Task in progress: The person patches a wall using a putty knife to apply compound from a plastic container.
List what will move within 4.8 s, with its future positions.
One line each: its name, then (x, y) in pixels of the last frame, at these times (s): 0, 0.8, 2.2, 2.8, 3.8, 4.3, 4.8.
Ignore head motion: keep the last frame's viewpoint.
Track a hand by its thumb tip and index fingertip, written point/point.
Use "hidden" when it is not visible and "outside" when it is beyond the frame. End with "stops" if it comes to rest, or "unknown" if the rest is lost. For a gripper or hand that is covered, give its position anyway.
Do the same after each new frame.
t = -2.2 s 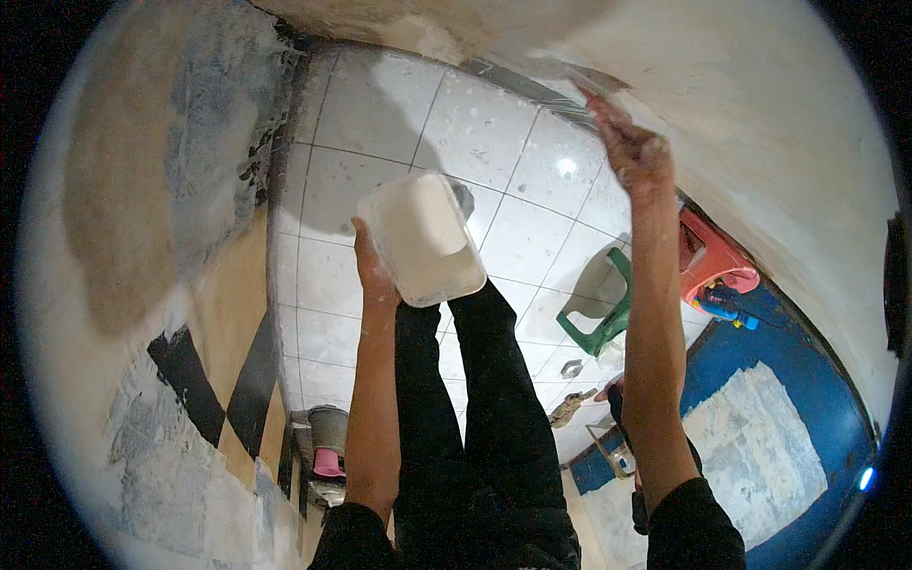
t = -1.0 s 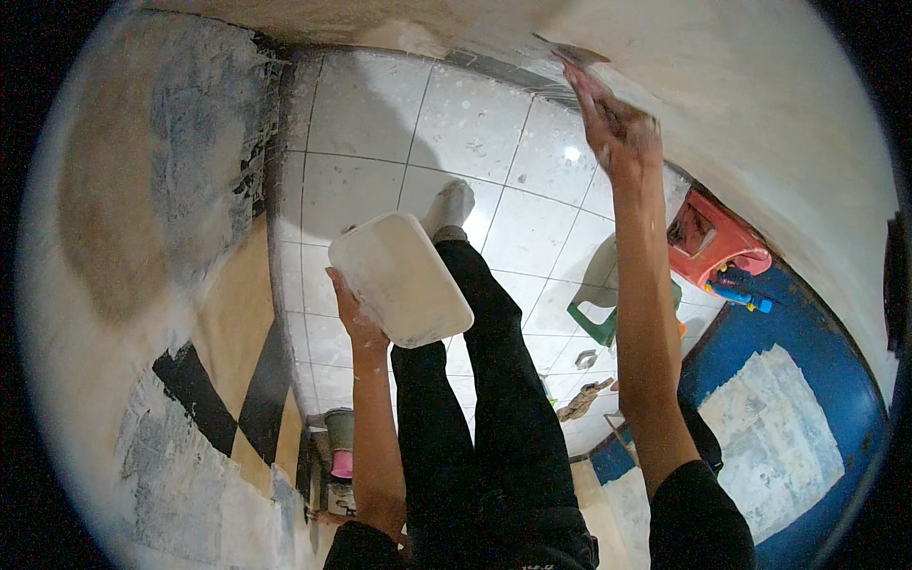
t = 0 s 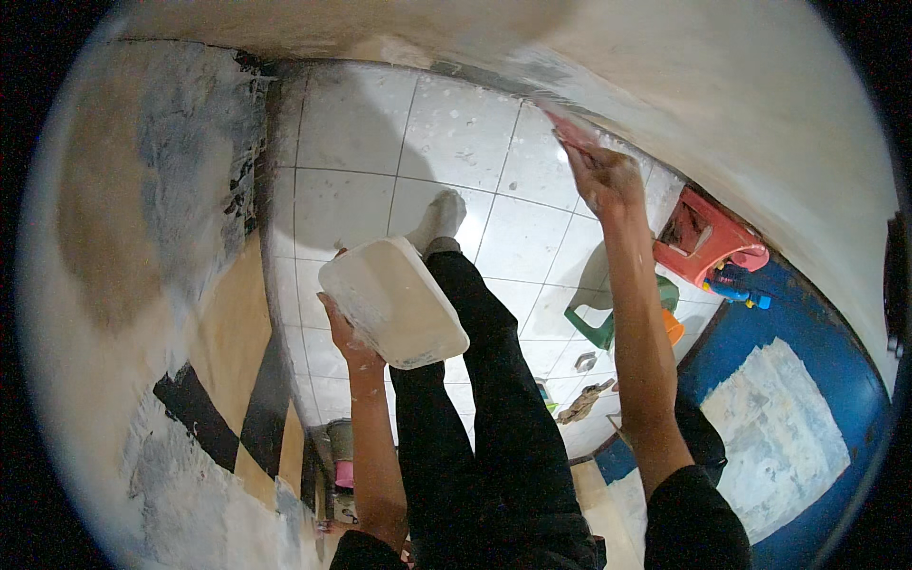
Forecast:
white plastic compound container: (393, 302) (398, 303) (392, 313) (392, 319) (394, 317) (404, 307) (425, 301)
red putty knife: (573, 133) (584, 95) (557, 135) (596, 98) (790, 175) (591, 93) (564, 112)
left hand: (319, 296)/(342, 263) (325, 295)/(351, 262) (314, 309)/(339, 272) (318, 316)/(343, 280) (320, 311)/(349, 272) (330, 304)/(353, 269) (349, 294)/(374, 265)
right hand: (600, 138)/(578, 126) (605, 87)/(589, 78) (587, 141)/(568, 125) (619, 118)/(607, 101) (749, 178)/(734, 152) (605, 93)/(587, 80) (591, 90)/(575, 80)

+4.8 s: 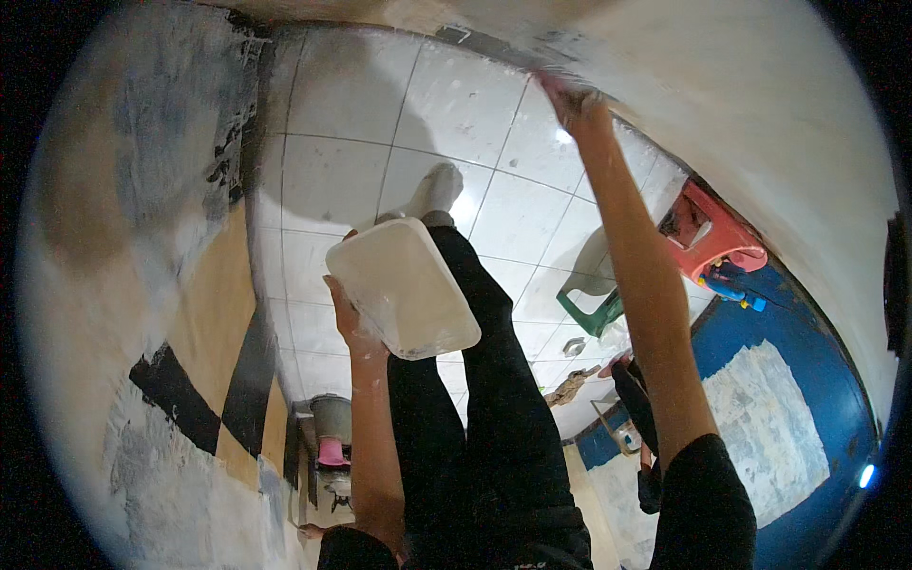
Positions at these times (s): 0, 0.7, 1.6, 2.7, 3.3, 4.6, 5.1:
white plastic compound container: (403, 288) (382, 300) (383, 308) (397, 325) (399, 307) (294, 270) (244, 239)
red putty knife: (556, 90) (592, 62) (649, 114) (623, 113) (532, 99) (404, 15) (301, 253)
left hand: (323, 283)/(350, 250) (308, 294)/(333, 259) (308, 297)/(337, 259) (326, 322)/(346, 282) (327, 304)/(350, 266) (229, 257)/(266, 222) (151, 245)/(204, 158)
right hand: (585, 68)/(569, 57) (616, 57)/(593, 45) (652, 135)/(643, 118) (638, 123)/(621, 104) (558, 84)/(539, 74) (423, 27)/(425, 16) (371, 286)/(359, 221)

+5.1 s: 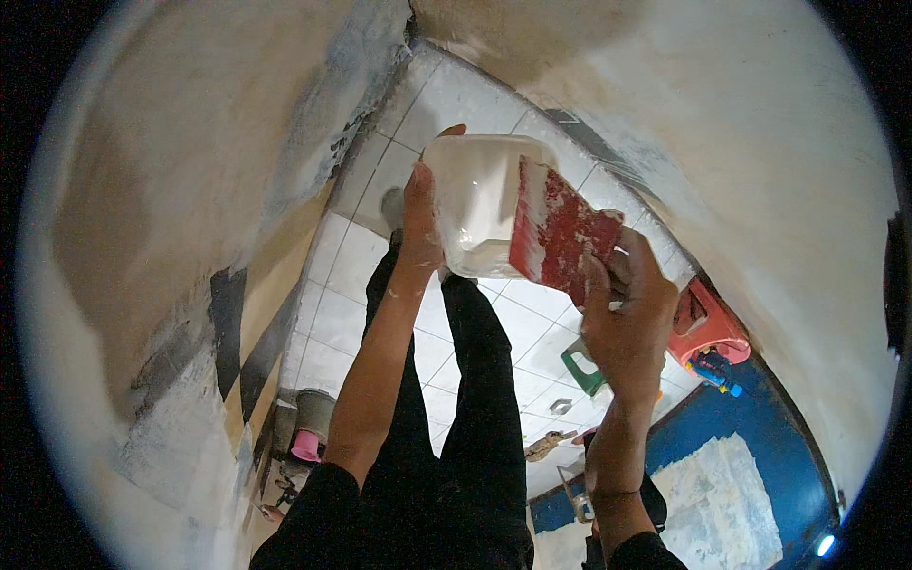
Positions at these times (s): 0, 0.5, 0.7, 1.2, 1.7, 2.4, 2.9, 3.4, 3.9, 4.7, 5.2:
white plastic compound container: (489, 205) (526, 215) (521, 213) (496, 181) (416, 139) (407, 222) (394, 257) (413, 249) (414, 261) (425, 269) (417, 269)
red putty knife: (559, 231) (539, 217) (529, 219) (528, 205) (584, 98) (577, 118) (576, 95) (576, 99) (573, 123) (554, 122) (623, 83)
left hand: (410, 165)/(461, 135) (464, 159)/(493, 151) (477, 159)/(500, 145) (449, 124)/(473, 118) (359, 105)/(386, 103) (342, 189)/(383, 180) (337, 230)/(369, 216) (357, 219)/(387, 203) (355, 232)/(385, 216) (368, 239)/(397, 224) (355, 239)/(386, 223)
right hand: (599, 259)/(605, 229) (577, 231)/(577, 213) (566, 228)/(564, 215) (554, 219)/(551, 205) (599, 116)/(584, 104) (593, 119)/(576, 107) (594, 101)/(583, 86) (592, 102)/(579, 90) (586, 117)/(573, 106) (576, 127)/(564, 115) (635, 111)/(622, 99)

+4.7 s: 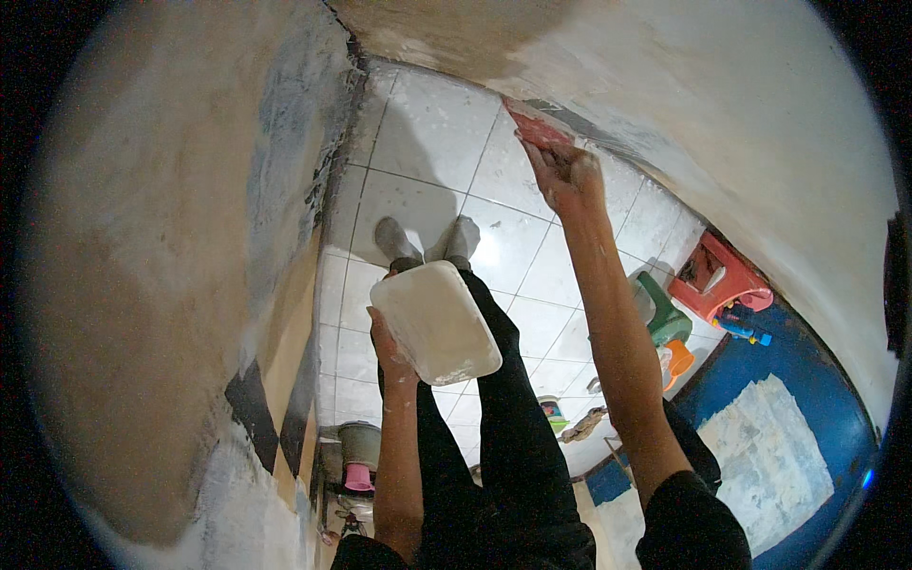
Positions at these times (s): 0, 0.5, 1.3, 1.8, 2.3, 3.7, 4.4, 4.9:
white plastic compound container: (435, 322) (426, 328) (420, 335) (423, 337) (410, 345) (462, 254) (494, 249) (454, 202)
red putty knife: (539, 128) (613, 77) (619, 125) (631, 131) (507, 66) (551, 272) (508, 245) (501, 230)
left hand: (368, 309)/(394, 279) (354, 315)/(381, 284) (348, 322)/(373, 290) (353, 328)/(378, 294) (345, 336)/(368, 304) (358, 222)/(405, 176) (414, 204)/(442, 167) (359, 168)/(395, 149)
right hand: (564, 131)/(548, 117) (635, 112)/(614, 96) (637, 152)/(620, 132) (625, 154)/(617, 130) (528, 63)/(510, 53) (611, 305)/(620, 266) (547, 248)/(543, 232) (542, 241)/(534, 225)

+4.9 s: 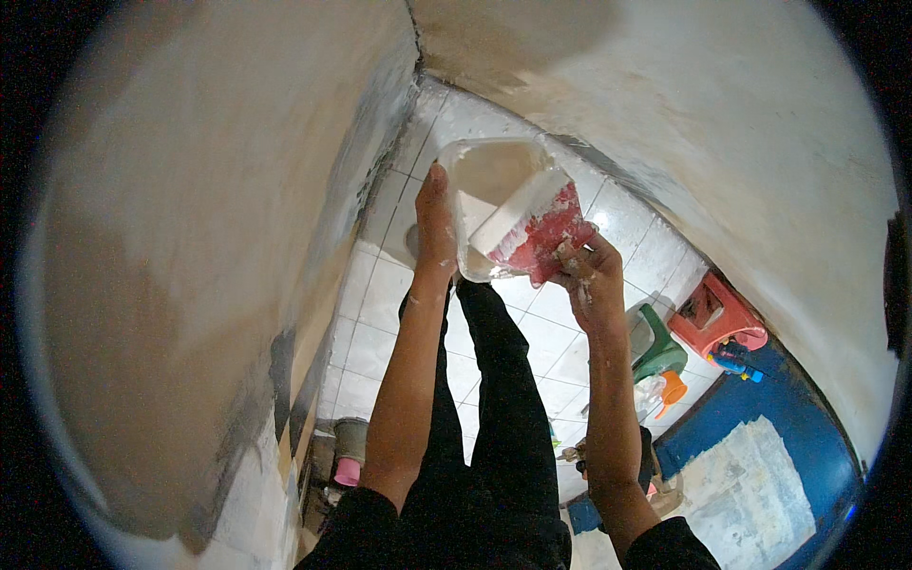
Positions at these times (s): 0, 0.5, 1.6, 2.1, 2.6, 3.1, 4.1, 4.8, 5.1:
white plastic compound container: (502, 208) (428, 200) (437, 295) (443, 299) (437, 310) (437, 310) (445, 322) stops
red putty knife: (536, 232) (566, 103) (554, 100) (546, 124) (561, 101) (547, 115) (576, 113) (611, 107) (580, 141)
left hand: (436, 169)/(458, 161) (364, 179)/(389, 171) (384, 273)/(410, 258) (384, 279)/(411, 261) (382, 290)/(407, 268) (383, 289)/(406, 268) (385, 300)/(409, 278) stops
right hand: (566, 243)/(560, 232) (571, 116)/(558, 111) (557, 101)/(554, 89) (569, 116)/(548, 106) (562, 111)/(560, 98) (559, 108)/(550, 99) (587, 113)/(576, 104) (629, 114)/(606, 102) (612, 135)/(585, 126)

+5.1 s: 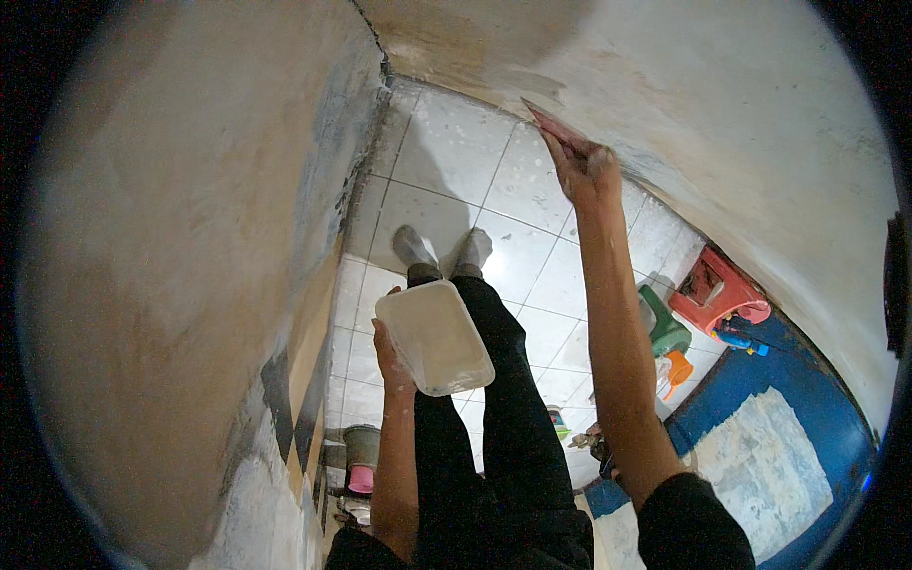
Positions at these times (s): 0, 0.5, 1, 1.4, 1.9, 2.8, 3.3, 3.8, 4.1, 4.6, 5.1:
white plastic compound container: (435, 338) (432, 345) (446, 345) (458, 336) (453, 337) (454, 340) (454, 345) (442, 353) (450, 354) (463, 360) (442, 371)
red putty knife: (560, 130) (558, 140) (574, 113) (572, 130) (547, 134) (516, 93) (526, 101) (588, 69) (531, 95) (553, 99) (554, 125)
left hand: (374, 319)/(399, 292) (377, 328)/(400, 302) (390, 329)/(407, 304) (397, 321)/(420, 294) (393, 325)/(415, 298) (395, 332)/(413, 304) (394, 337)/(416, 308) (382, 338)/(401, 310) (388, 338)/(412, 308) (395, 345)/(421, 308) (377, 357)/(400, 325)
right hand: (594, 120)/(564, 113) (582, 132)/(565, 119) (585, 130)/(584, 121) (578, 125)/(567, 116) (565, 130)/(547, 122) (510, 93)/(504, 79) (543, 109)/(527, 98) (601, 106)/(602, 85) (548, 88)/(538, 71) (580, 80)/(561, 72) (566, 107)/(549, 100)

